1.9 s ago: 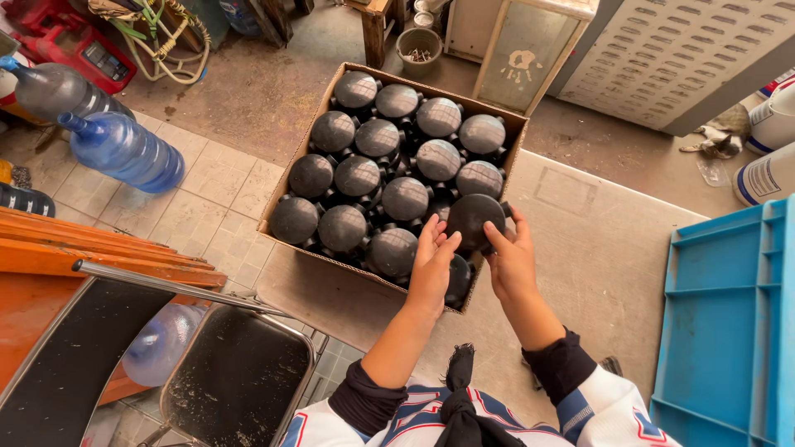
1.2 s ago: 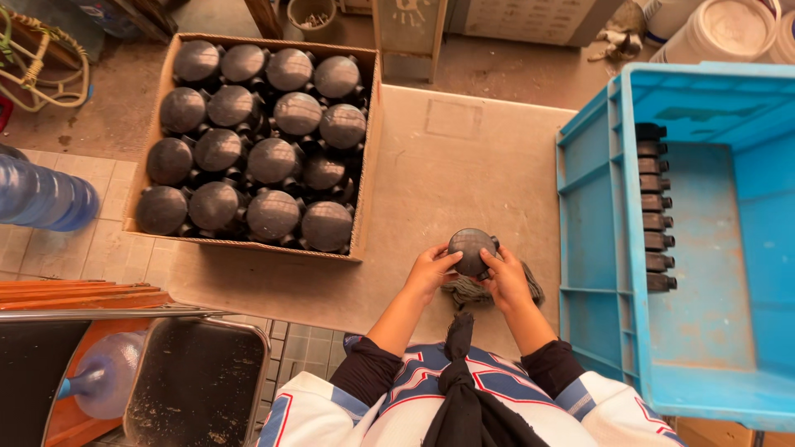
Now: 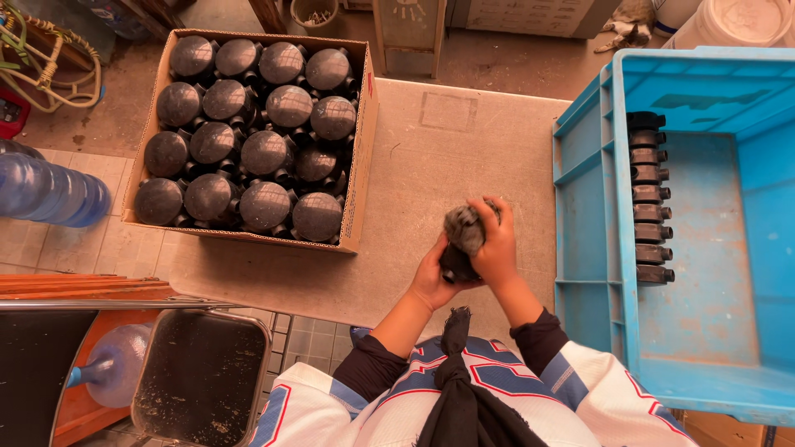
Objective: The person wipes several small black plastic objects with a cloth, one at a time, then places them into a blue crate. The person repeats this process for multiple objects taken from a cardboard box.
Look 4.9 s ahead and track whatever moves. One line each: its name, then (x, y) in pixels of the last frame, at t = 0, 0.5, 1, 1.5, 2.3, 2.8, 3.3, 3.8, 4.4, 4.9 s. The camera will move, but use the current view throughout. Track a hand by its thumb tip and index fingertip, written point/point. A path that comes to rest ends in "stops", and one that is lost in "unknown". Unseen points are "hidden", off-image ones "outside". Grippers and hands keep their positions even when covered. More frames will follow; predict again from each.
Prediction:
round black plastic junction box: (457, 261) (455, 243) (476, 256) (456, 224) (488, 279) (474, 243) (460, 257) (452, 242) stops
crumpled gray cloth: (465, 228) (490, 242) (485, 209) (495, 241) (477, 220) (520, 248) (482, 236) (479, 250) (471, 247) (466, 271)
left hand: (447, 230)/(475, 232) (434, 224)/(453, 209) (452, 229)/(478, 222) (435, 215)/(468, 206) (473, 239)/(481, 259) (466, 240)/(463, 232) (434, 229)/(470, 214) (423, 219)/(456, 212) (433, 223)/(463, 218) (427, 221)/(458, 229)
right hand: (460, 227)/(468, 201) (481, 249)/(480, 233) (475, 212)/(477, 198) (483, 257)/(494, 255) (463, 230)/(459, 213) (507, 253)/(524, 220) (437, 272)/(439, 235) (471, 237)/(474, 218) (459, 283)/(459, 257) (450, 299)/(460, 267)

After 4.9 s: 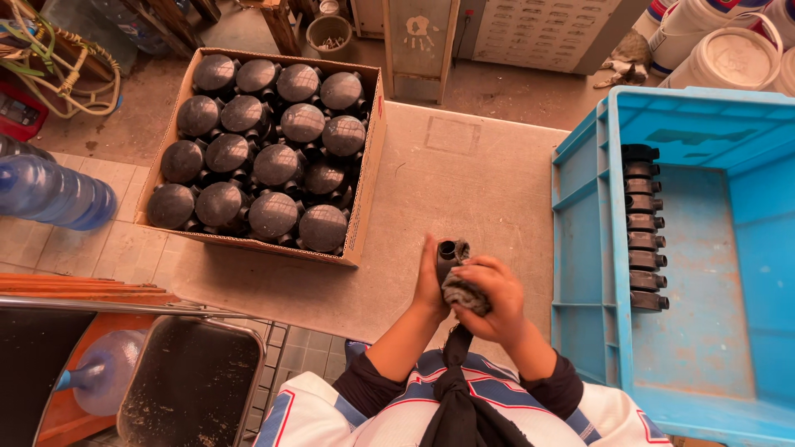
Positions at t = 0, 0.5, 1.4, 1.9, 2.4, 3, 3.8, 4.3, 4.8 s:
round black plastic junction box: (450, 263) (456, 260) (454, 272) (455, 275) (459, 280) (463, 274) (433, 251) (453, 282) (439, 268)
crumpled gray cloth: (465, 289) (454, 302) (524, 285) (511, 289) (505, 280) (518, 257) (486, 273) (474, 267) (470, 275)
left hand: (429, 238)/(459, 247) (443, 239)/(452, 251) (447, 236)/(451, 248) (456, 250)/(454, 247) (437, 259)/(455, 262) (451, 267)/(454, 265) (404, 238)/(416, 243) (446, 294)/(441, 283) (440, 290)/(434, 260)
right hand: (449, 313)/(460, 282) (442, 327)/(452, 301) (519, 310)/(539, 281) (510, 306)/(520, 279) (507, 291)/(506, 270) (497, 261)/(514, 251) (470, 282)/(469, 282) (464, 247)/(459, 244) (454, 288)/(450, 243)

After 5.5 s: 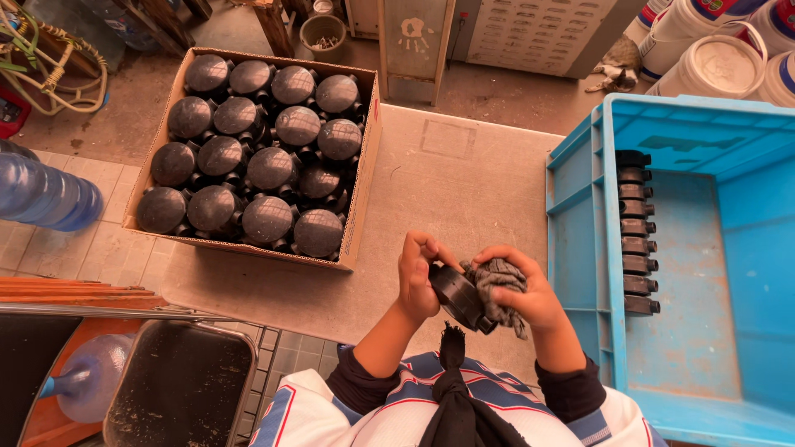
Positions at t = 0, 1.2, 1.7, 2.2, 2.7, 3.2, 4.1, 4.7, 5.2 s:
round black plastic junction box: (460, 298) (485, 279) (488, 266) (487, 270) (467, 259) (471, 253) (467, 262) (480, 270) (533, 305)
crumpled gray cloth: (501, 289) hidden (550, 270) (485, 255) (486, 270) (460, 265) (547, 282) (550, 312) (583, 325)
left hand: (420, 271)/(436, 262) (462, 245)/(489, 242) (461, 252)/(495, 248) (457, 252)/(488, 245) (453, 244)/(477, 233) (441, 243)/(474, 236) (452, 237)/(482, 240) (459, 242)/(481, 239) (503, 275)/(533, 274)
right hand: (489, 298)/(483, 266) (481, 265)/(497, 238) (559, 268)/(571, 242) (429, 294)/(441, 262) (469, 281)/(471, 268) (443, 311)/(443, 303) (547, 285)/(568, 280) (545, 322)/(555, 303) (564, 331)/(570, 313)

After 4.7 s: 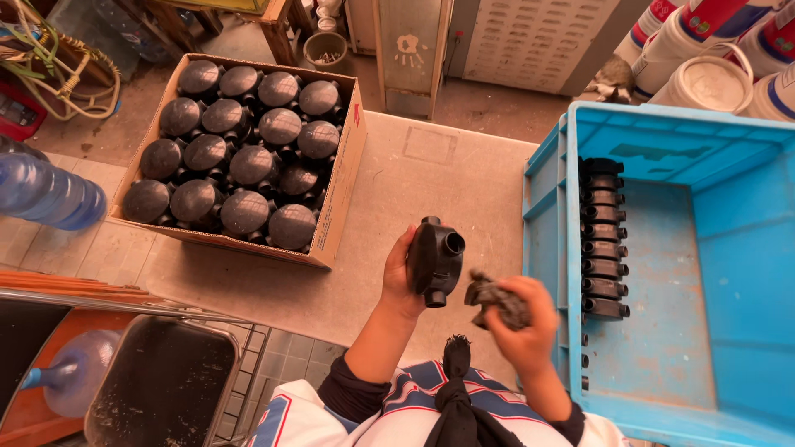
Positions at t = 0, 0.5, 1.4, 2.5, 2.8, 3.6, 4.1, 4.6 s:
round black plastic junction box: (435, 261) (482, 295) (441, 283) (412, 247) (400, 253) (410, 249) (397, 250) (394, 254)
crumpled gray cloth: (499, 302) (524, 311) (526, 306) (472, 300) (455, 292) (430, 273) (425, 266) (380, 269)
left hand: (416, 233)/(438, 231) (454, 265)/(484, 264) (427, 290)/(422, 272) (384, 226)/(402, 232) (374, 227)/(392, 235) (386, 239)/(407, 240) (389, 249)/(392, 247) (380, 263)/(402, 261)
right hand: (496, 311)/(503, 293) (511, 320)/(517, 303) (522, 315)/(531, 292) (444, 307)/(473, 288) (433, 296)/(436, 280) (392, 299)/(393, 294) (397, 269)/(412, 249) (344, 279)/(348, 261)

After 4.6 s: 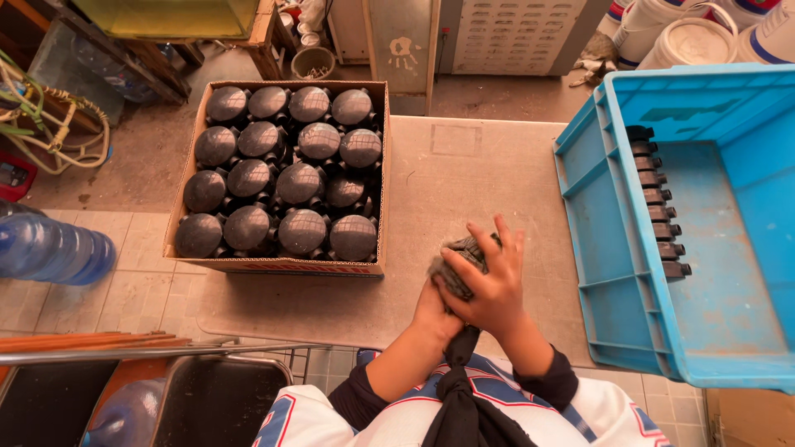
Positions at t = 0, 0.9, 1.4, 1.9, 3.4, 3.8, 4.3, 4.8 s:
round black plastic junction box: (474, 249) (465, 258) (483, 254) (488, 263) (544, 259) (594, 257) (717, 262) (734, 279)
crumpled gray cloth: (461, 266) (501, 239) (522, 232) (519, 246) (521, 286) stops
left hand: (456, 260)/(475, 255) (462, 255)/(466, 252) (472, 257)/(463, 253) (473, 258)/(470, 233) (541, 286)/(530, 246) (602, 283)/(561, 228) (705, 294)/(685, 240) (759, 295)/(682, 277)
right hand: (439, 281)/(445, 260) (493, 239)/(503, 223) (512, 234)/(519, 217) (515, 236)/(505, 225) (578, 277)/(568, 244) (596, 294)/(588, 274) (707, 286)/(700, 244) (726, 307)/(719, 275)

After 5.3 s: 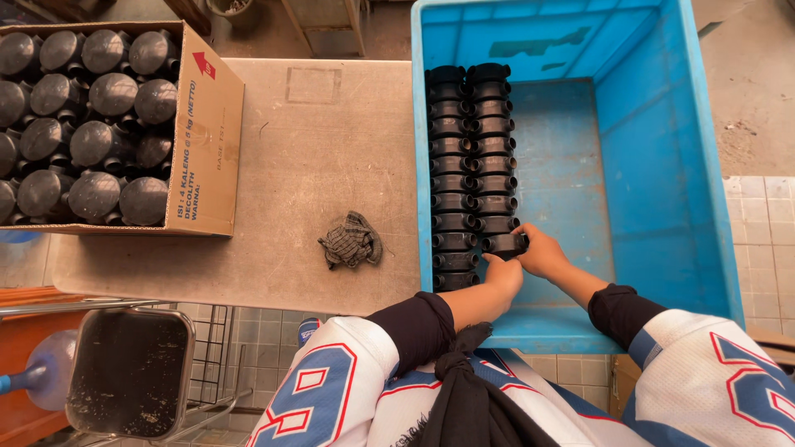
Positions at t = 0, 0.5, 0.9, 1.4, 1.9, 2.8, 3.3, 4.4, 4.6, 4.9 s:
left hand: (501, 256)/(481, 273) (511, 270)/(477, 256) (514, 270)/(479, 260) (516, 269)/(480, 252) (520, 266)/(488, 252) (521, 266)/(488, 252) (523, 255)/(490, 247) (137, 137)/(164, 133) (75, 123)/(107, 125) (59, 125)/(77, 129)
right hand: (513, 265)/(513, 242) (503, 265)/(518, 245) (505, 270)/(522, 245) (504, 266)/(518, 245) (504, 265)/(515, 242) (511, 264)/(525, 235) (520, 245)/(533, 226) (177, 143)/(189, 139) (140, 137)/(160, 137) (126, 143)/(158, 141)

